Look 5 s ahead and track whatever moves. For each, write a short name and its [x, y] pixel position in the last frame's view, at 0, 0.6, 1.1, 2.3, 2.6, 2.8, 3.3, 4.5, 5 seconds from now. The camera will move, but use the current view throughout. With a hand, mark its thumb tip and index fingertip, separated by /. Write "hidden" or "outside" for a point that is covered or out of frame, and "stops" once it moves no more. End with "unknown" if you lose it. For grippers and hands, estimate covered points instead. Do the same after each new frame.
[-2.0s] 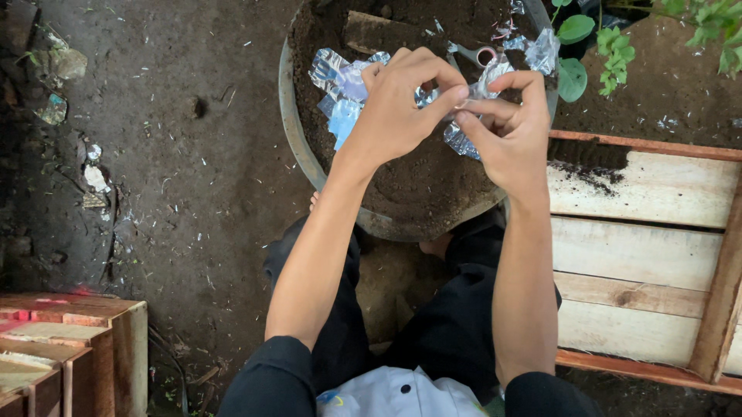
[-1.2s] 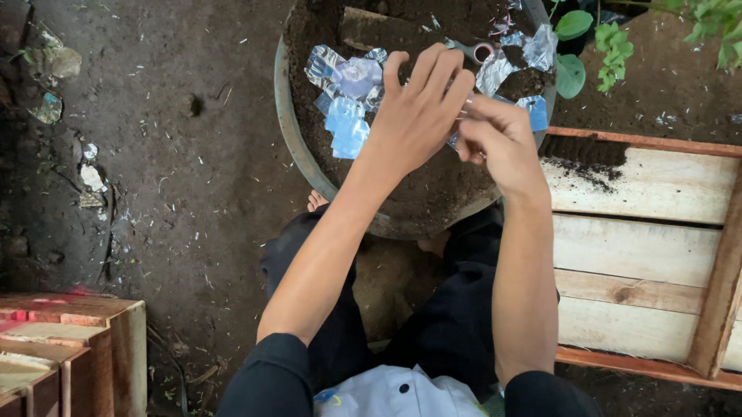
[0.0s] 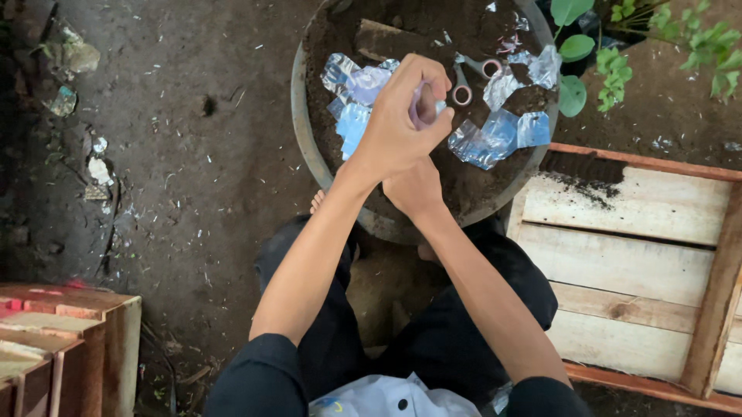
small translucent purple foil sleeve: [424, 107] [386, 163] [421, 181] stops
left hand: [449, 107]/[439, 99] [398, 168]/[396, 158] [429, 188]/[428, 180] [427, 191]/[428, 181] [425, 188]/[425, 182] [424, 189]/[425, 181] [431, 193]/[430, 179] [445, 190]/[434, 174] [446, 188]/[432, 175]
right hand: [388, 165]/[385, 145] [413, 126]/[414, 157] [474, 105]/[468, 152] [471, 111]/[458, 158] [467, 110]/[449, 153] [466, 111]/[453, 156] [500, 109]/[492, 157] [483, 115]/[467, 162] [485, 111]/[458, 161]

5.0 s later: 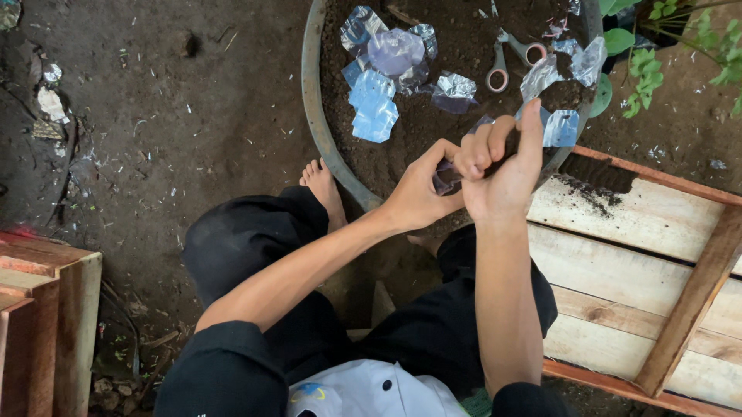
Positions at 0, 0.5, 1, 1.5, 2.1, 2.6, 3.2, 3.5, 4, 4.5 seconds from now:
small translucent purple foil sleeve: [448, 177] [447, 177] [446, 177] [446, 178] [446, 177] [447, 178] [444, 178] [432, 160] [432, 154] [423, 148]
left hand: [478, 187]/[463, 171] [478, 190]/[463, 170] [479, 194]/[462, 169] [481, 198]/[465, 165] [484, 198]/[464, 163] [474, 191]/[464, 164] [457, 187]/[457, 159] [429, 145]/[454, 126] [425, 127]/[455, 136] [411, 119]/[419, 139]
right hand: [543, 108]/[498, 159] [546, 113]/[506, 163] [541, 114]/[507, 165] [545, 116]/[499, 168] [546, 119]/[496, 167] [558, 116]/[517, 167] [532, 122]/[477, 159] [431, 174]/[439, 163] [443, 159]/[450, 157] [448, 147]/[443, 152]

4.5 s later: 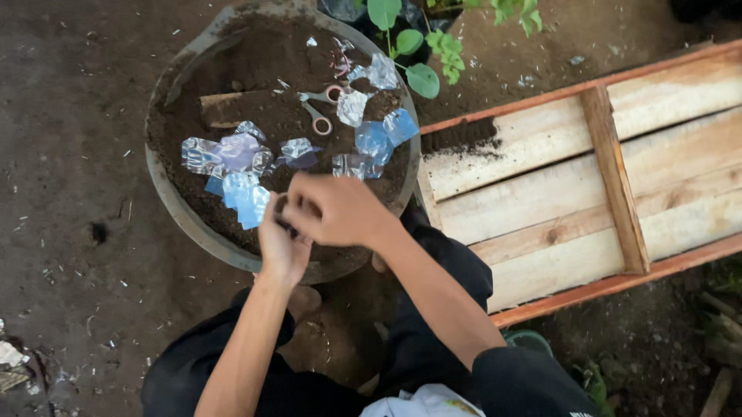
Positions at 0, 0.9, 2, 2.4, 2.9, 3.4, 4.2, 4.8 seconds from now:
small translucent purple foil sleeve: [286, 213] [259, 216] [304, 227] [304, 227] [275, 223] [296, 203] [510, 123] [499, 125]
left hand: [274, 195]/[293, 204] [235, 193]/[264, 212] [288, 204]/[315, 223] [289, 203]/[312, 222] [256, 210]/[292, 214] [256, 211]/[294, 196] [267, 209]/[286, 180] [270, 207]/[292, 178]
right hand: [288, 208]/[291, 212] [303, 225]/[317, 229] [311, 159]/[316, 210] [311, 164]/[313, 217] [274, 224]/[296, 213] [282, 213]/[299, 203] [505, 134]/[512, 132] [521, 107]/[507, 118]

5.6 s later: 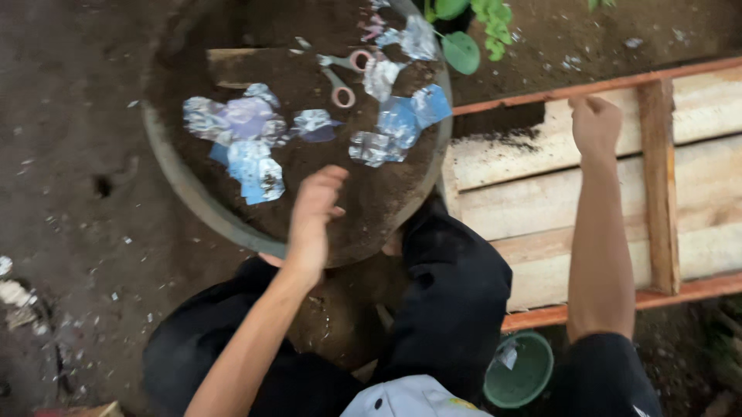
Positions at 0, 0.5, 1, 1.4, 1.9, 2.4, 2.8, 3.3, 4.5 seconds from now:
blue and silver foil sleeve: [262, 182] [262, 182] [257, 195] [291, 150] [312, 135] [309, 165] [308, 171] [308, 170] [305, 165]
left hand: [273, 253]/[313, 203] [258, 190]/[255, 147] [179, 176]/[132, 135] [251, 142]/[258, 128] [273, 130]/[284, 130] [289, 148]/[303, 150] [306, 159]/[305, 155] [301, 146]/[309, 152] [300, 146]/[299, 124]
right hand: [576, 103]/[568, 106] [341, 170]/[330, 152] [266, 214]/[261, 204] [306, 139]/[298, 135] [329, 121]/[322, 120] [320, 138]/[307, 113] [320, 148]/[323, 145] [350, 151]/[327, 114] [311, 169]/[328, 141]

